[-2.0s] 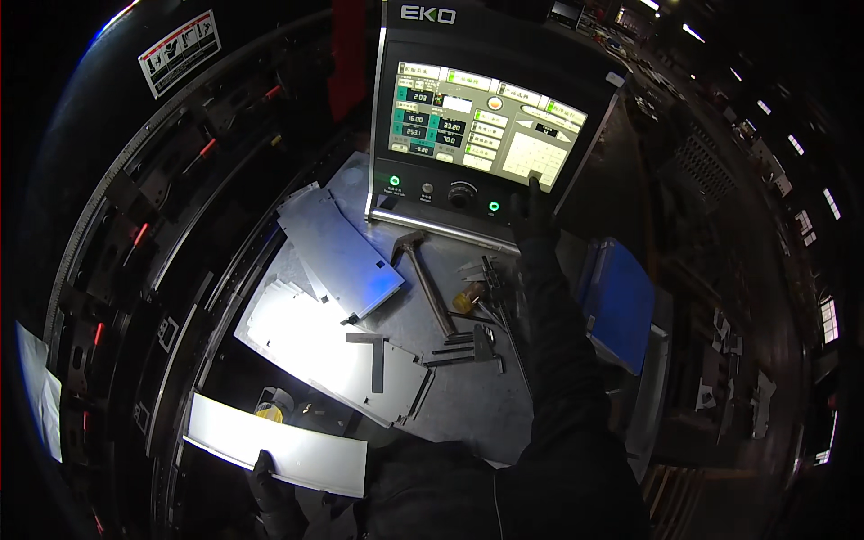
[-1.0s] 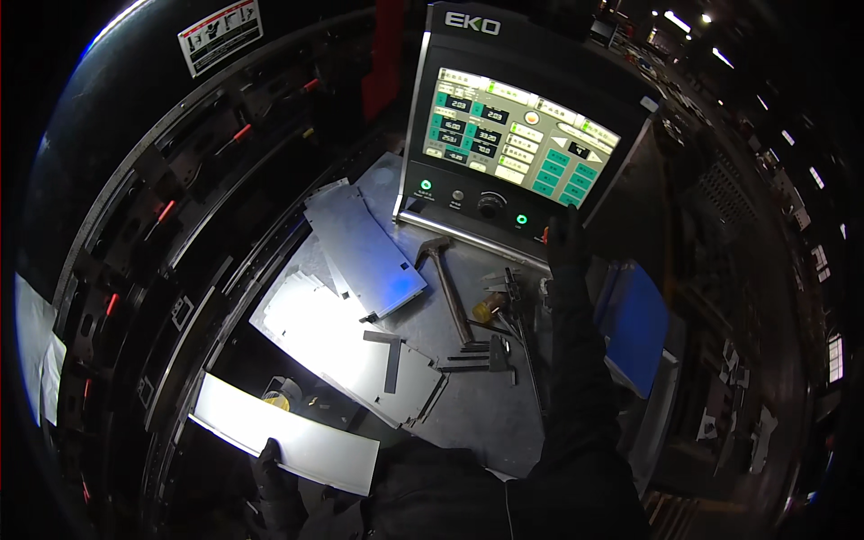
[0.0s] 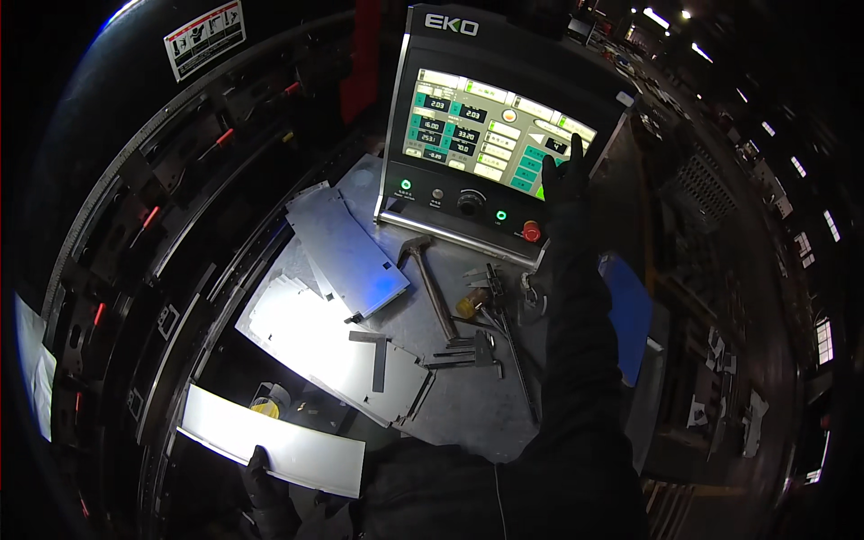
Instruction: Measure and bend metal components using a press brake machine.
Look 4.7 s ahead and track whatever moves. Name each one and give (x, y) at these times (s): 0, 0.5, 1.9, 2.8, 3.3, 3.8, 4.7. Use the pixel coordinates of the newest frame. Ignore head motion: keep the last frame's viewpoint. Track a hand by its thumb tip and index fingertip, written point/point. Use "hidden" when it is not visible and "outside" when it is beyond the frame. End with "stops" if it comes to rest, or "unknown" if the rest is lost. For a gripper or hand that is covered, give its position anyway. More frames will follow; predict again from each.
bent sheet metal tray: (270, 443) (265, 430) (287, 378) (315, 346) (322, 360) (323, 365) (330, 369)
digital caliper: (497, 300) (497, 300) (518, 266) (447, 359) (395, 389) (396, 397) (409, 400)
left hand: (256, 441)/(257, 427) (246, 429)/(254, 420) (220, 330)/(248, 308) (231, 302)/(271, 287) (250, 300)/(280, 287) (254, 300)/(294, 286) (267, 305)/(314, 289)
right hand: (543, 159)/(567, 138) (417, 327)/(420, 299) (522, 319)/(521, 301) (462, 393)/(455, 368) (416, 416)/(405, 371) (430, 422)/(405, 382) (430, 429)/(417, 387)

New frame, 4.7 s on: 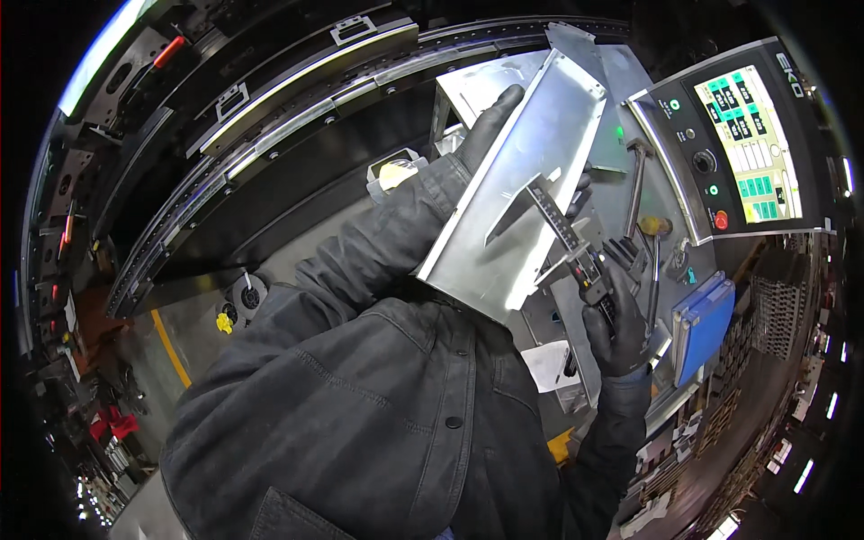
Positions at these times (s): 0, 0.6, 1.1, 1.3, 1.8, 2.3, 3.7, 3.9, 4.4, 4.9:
bent sheet metal tray: (520, 189) (495, 174) (478, 175) (480, 172) (512, 153) (534, 146) (534, 146) (524, 152) (504, 155) (514, 203)
digital caliper: (589, 270) (619, 280) (593, 281) (589, 279) (641, 309) (597, 290) (560, 273) (589, 275) (580, 275) (551, 261)
left hand: (511, 90)/(556, 113) (487, 109)/(562, 151) (440, 99)/(523, 119) (461, 104)/(513, 114) (501, 125)/(496, 127) (522, 162)/(550, 225) (500, 205)/(502, 220) (503, 182)/(488, 184) (474, 182)/(464, 153) (461, 228)/(477, 216)
right hand: (584, 307)/(607, 265) (606, 296)/(635, 270) (588, 307)/(621, 276) (585, 321)/(612, 288) (619, 343)/(632, 326) (593, 330)/(613, 309) (569, 310)/(585, 281) (588, 309)/(604, 283) (588, 304)/(609, 277) (547, 291)/(579, 258)

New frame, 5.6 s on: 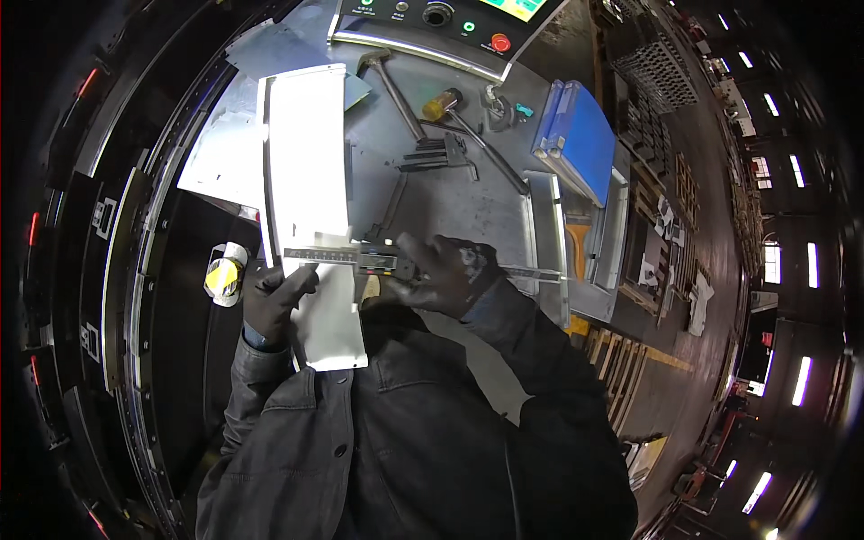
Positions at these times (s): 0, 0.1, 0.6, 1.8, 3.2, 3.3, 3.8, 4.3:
bent sheet metal tray: (311, 216) (302, 220) (316, 229) (312, 203) (303, 212) (299, 215) (293, 216) (290, 217)
digital caliper: (381, 262) (387, 260) (435, 263) (413, 255) (420, 247) (407, 251) (394, 256) (406, 253)
left hand: (305, 269)/(310, 273) (314, 264)/(318, 269) (290, 224)/(285, 201) (257, 178)/(298, 171) (223, 219)/(273, 167) (243, 199)/(309, 162) (237, 193)/(313, 169) (245, 183)/(338, 149)
right hand: (403, 276)/(403, 228) (419, 276)/(420, 226) (450, 285)/(447, 237) (447, 281)/(436, 229) (444, 267)/(449, 226) (441, 267)/(445, 227) (439, 266)/(430, 231) (435, 272)/(434, 233)

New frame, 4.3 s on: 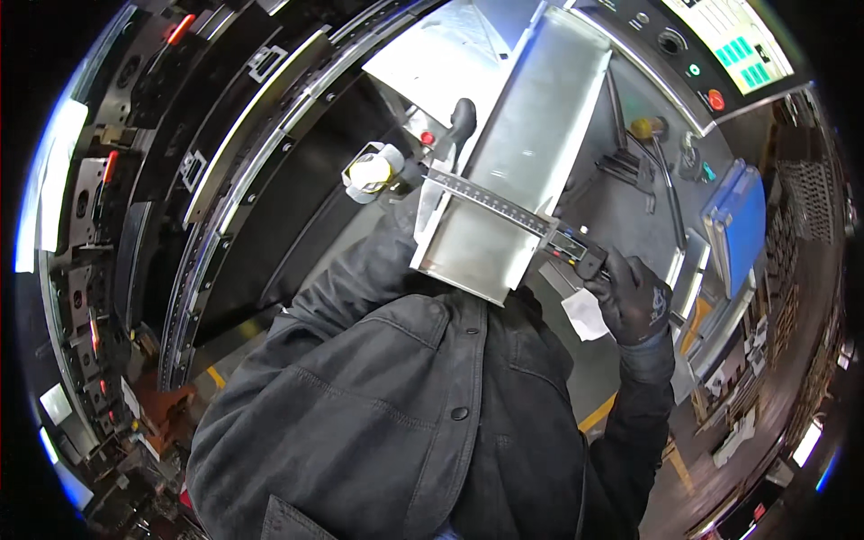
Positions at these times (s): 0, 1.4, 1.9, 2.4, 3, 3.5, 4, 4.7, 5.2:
bent sheet metal tray: (520, 155) (505, 150) (507, 142) (513, 160) (526, 154) (524, 156) (514, 155) (513, 163) (512, 167)
digital caliper: (571, 247) (554, 234) (583, 212) (678, 127) (686, 125) (685, 130) (677, 123) (675, 124) (666, 128)
left hand: (477, 96)/(576, 122) (458, 103)/(544, 129) (460, 127)/(513, 133) (434, 164)/(458, 164) (447, 185)/(510, 205) (395, 190)/(457, 205) (428, 169)/(507, 199) unknown
right hand: (587, 279)/(605, 244) (583, 270)/(597, 232) (605, 252)/(629, 215) (690, 170)/(708, 147) (695, 170)/(714, 145) (694, 170)/(718, 153) (685, 161)/(718, 143) (681, 161)/(714, 147) (681, 167)/(709, 147)

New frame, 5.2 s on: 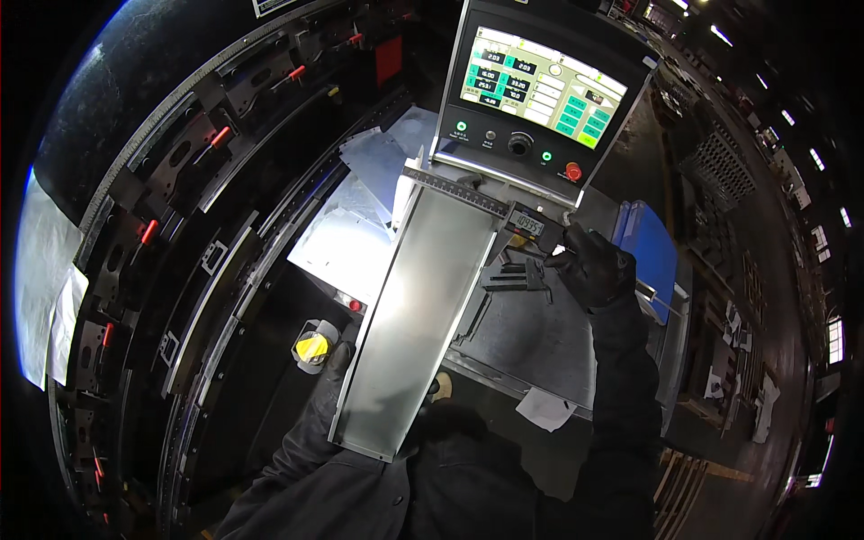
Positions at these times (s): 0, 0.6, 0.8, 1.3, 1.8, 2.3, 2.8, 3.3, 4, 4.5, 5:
bent sheet metal tray: (416, 317) (397, 320) (379, 319) (347, 312) (344, 311) (351, 299) (367, 312) (383, 317) (365, 302) (392, 314) (402, 334)
digital caliper: (531, 225) (542, 214) (537, 234) (508, 303) (524, 294) (485, 320) (443, 328) (438, 330) (459, 313) (490, 213) (497, 161)
left hand: (348, 340)/(416, 346) (332, 335)/(398, 320) (320, 331)/(384, 310) (300, 331)/(347, 316) (308, 309)/(351, 285) (337, 292)/(368, 270) (356, 310)/(379, 299) (370, 317)/(389, 315) (347, 303)/(358, 302) (383, 307)/(383, 295) (387, 320)/(403, 317)
right hand: (557, 249)/(570, 220) (558, 242)/(569, 212) (552, 264)/(553, 242) (513, 327)/(508, 313) (525, 332)/(522, 311) (499, 339)/(500, 314) (468, 343)/(470, 301) (445, 347)/(448, 297) (482, 331)/(491, 303) (520, 249)/(533, 214) (526, 200)/(531, 151)

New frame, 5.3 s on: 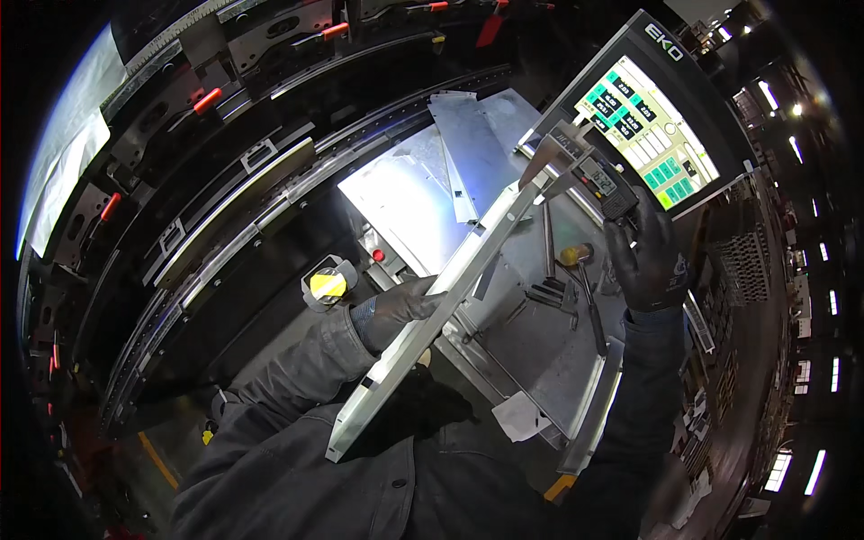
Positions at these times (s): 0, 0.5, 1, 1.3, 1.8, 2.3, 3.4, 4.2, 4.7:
bent sheet metal tray: (429, 313) (428, 320) (426, 331) (425, 332) (424, 333) (424, 329) (429, 284) (414, 287) (413, 309)
digital caliper: (599, 182) (591, 185) (589, 189) (587, 191) (585, 191) (582, 187) (497, 303) (486, 300) (507, 255)
left hand: (431, 286)/(444, 294) (442, 295)/(451, 306) (444, 309)/(451, 313) (441, 315)/(445, 322) (439, 296)/(445, 315) (445, 329)/(461, 314) (443, 236)/(461, 250) (438, 240)/(451, 258) (433, 258)/(441, 276)
right hand: (614, 221)/(638, 183) (606, 222)/(629, 184) (607, 225)/(627, 193) (601, 224)/(621, 197) (597, 224)/(616, 198) (602, 217)/(622, 189) (512, 331)/(534, 288) (510, 327)/(534, 286) (529, 293)/(544, 250)

